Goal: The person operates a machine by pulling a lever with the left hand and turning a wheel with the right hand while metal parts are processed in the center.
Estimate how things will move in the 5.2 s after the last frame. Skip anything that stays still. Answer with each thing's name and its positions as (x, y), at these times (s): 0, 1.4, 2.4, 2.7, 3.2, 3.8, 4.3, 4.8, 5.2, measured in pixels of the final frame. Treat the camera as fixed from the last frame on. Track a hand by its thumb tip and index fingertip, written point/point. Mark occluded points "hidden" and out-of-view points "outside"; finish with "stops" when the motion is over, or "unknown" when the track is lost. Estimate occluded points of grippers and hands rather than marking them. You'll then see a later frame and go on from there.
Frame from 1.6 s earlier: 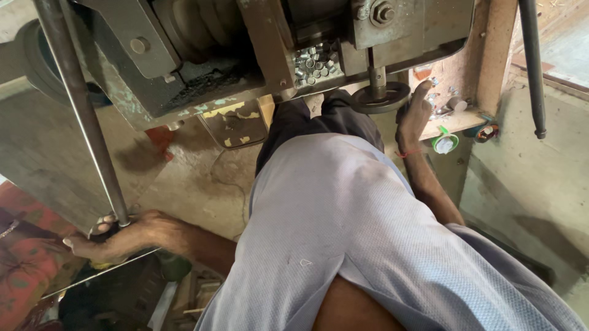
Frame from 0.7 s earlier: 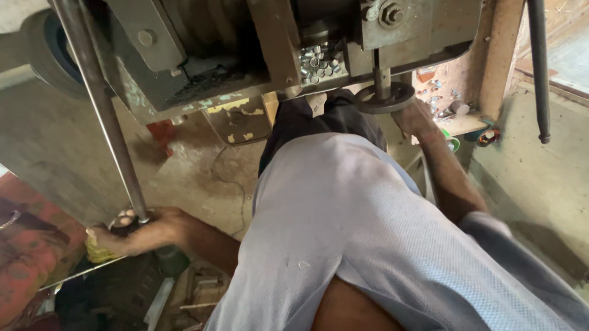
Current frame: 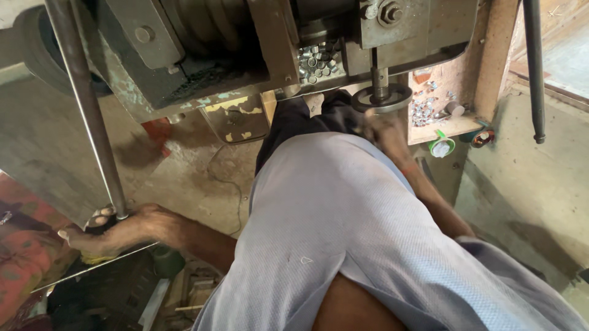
left hand: (66, 239)/(66, 220) (89, 239)/(80, 225) (66, 238)/(67, 222) (66, 239)/(71, 222) (68, 236)/(72, 220) (78, 236)/(79, 221) (66, 237)/(69, 219) (66, 237)/(69, 219) (70, 236)/(76, 219)
right hand: (371, 110)/(366, 123) (367, 116)/(365, 117) (417, 95)/(392, 100) (426, 86)/(395, 100) (357, 110)/(357, 104) (368, 103)/(365, 98) (376, 103)/(372, 104) (430, 90)/(398, 95) (407, 97)/(392, 99)

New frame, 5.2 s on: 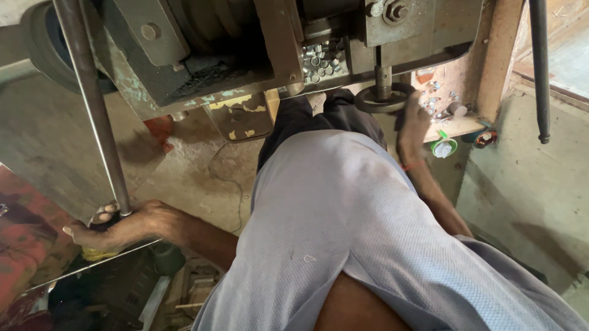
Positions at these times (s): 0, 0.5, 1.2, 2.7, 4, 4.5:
right hand: (410, 100)/(394, 101) (382, 119)/(377, 122) (390, 108)/(379, 108) (394, 110)/(390, 112) (431, 90)/(399, 92) (390, 105)/(380, 115)

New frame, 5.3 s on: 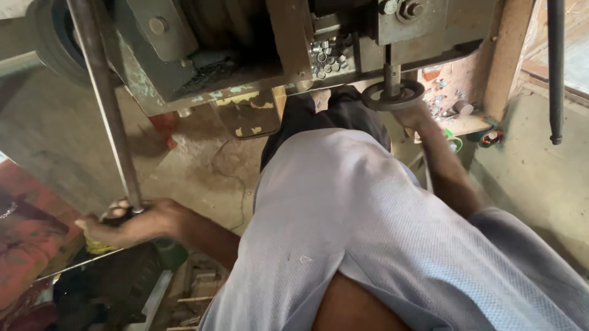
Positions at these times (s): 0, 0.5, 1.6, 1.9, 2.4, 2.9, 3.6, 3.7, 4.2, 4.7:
left hand: (85, 230)/(86, 215) (69, 230)/(78, 215) (74, 229)/(77, 216) (78, 228)/(85, 213) (73, 228)/(83, 215) (72, 230)/(79, 214) (76, 231)/(78, 214) (76, 231)/(75, 215) (105, 225)/(91, 218) (75, 231)/(80, 214)
right hand: (384, 107)/(381, 104) (379, 112)/(378, 103) (378, 105)/(375, 101) (375, 120)/(377, 125) (380, 116)/(373, 117) (414, 100)/(393, 103) (380, 105)/(375, 117) (378, 104)/(377, 108) (379, 107)/(377, 102) (396, 105)/(387, 102)

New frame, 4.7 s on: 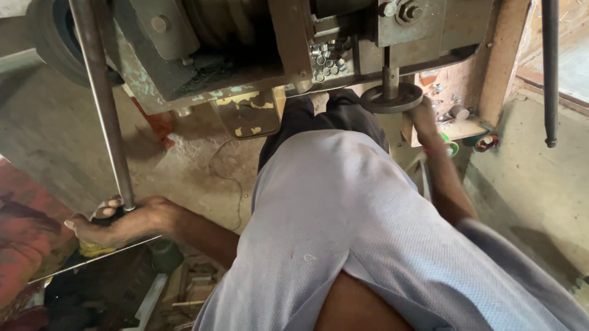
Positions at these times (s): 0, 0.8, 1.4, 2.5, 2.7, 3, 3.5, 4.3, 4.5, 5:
long steel lever with black knob: (105, 105) (113, 101) (96, 95) (98, 98) (96, 98) (95, 100) (100, 102) stops
left hand: (71, 228)/(77, 210) (113, 224)/(103, 210) (72, 229)/(64, 215) (67, 226)/(71, 210) (65, 226)/(70, 212) (72, 226)/(79, 213) (66, 231)/(66, 211) (68, 230)/(68, 212) (73, 232)/(66, 213) (72, 229)/(72, 213)
right hand: (397, 106)/(388, 103) (384, 105)/(381, 97) (387, 102)/(385, 95) (374, 110)/(372, 110) (382, 111)/(379, 105) (372, 126)/(367, 119) (379, 117)/(373, 124) (433, 87)/(397, 93) (431, 93)/(401, 100) (393, 107)/(389, 110)

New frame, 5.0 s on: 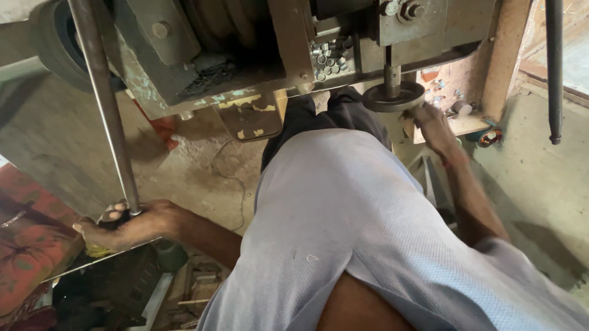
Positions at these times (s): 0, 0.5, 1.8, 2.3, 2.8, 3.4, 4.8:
left hand: (82, 231)/(82, 215) (93, 226)/(78, 221) (82, 230)/(84, 210) (84, 227)/(87, 213) (81, 228)/(84, 213) (78, 229)/(75, 214) (95, 229)/(89, 214)
right hand: (398, 105)/(394, 108) (376, 107)/(379, 104) (403, 100)/(390, 107) (386, 123)/(381, 125) (378, 118)/(371, 114) (430, 94)/(402, 98) (382, 104)/(381, 101)

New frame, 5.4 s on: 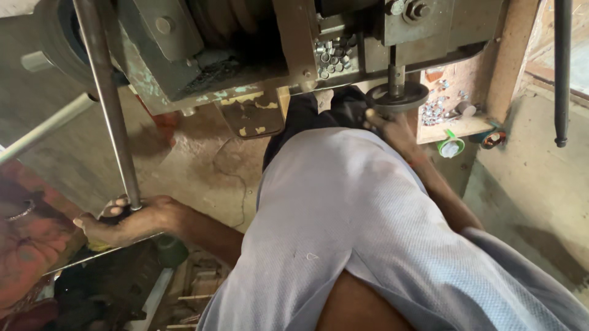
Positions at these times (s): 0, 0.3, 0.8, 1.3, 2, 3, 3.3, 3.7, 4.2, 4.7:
left hand: (81, 227)/(83, 210) (86, 226)/(82, 208) (87, 228)/(85, 209) (84, 223)/(86, 209) (84, 228)/(84, 210) (88, 224)/(93, 210) (86, 221)/(88, 208) (104, 222)/(95, 210) (91, 229)/(86, 211) (95, 225)/(86, 210)
right hand: (382, 108)/(381, 103) (445, 92)/(411, 91) (434, 94)/(410, 102) (399, 115)/(394, 116) (400, 104)/(391, 96) (434, 89)/(409, 96) (377, 104)/(380, 103) (380, 116)/(380, 114) (396, 109)/(389, 111) (434, 92)/(408, 93)

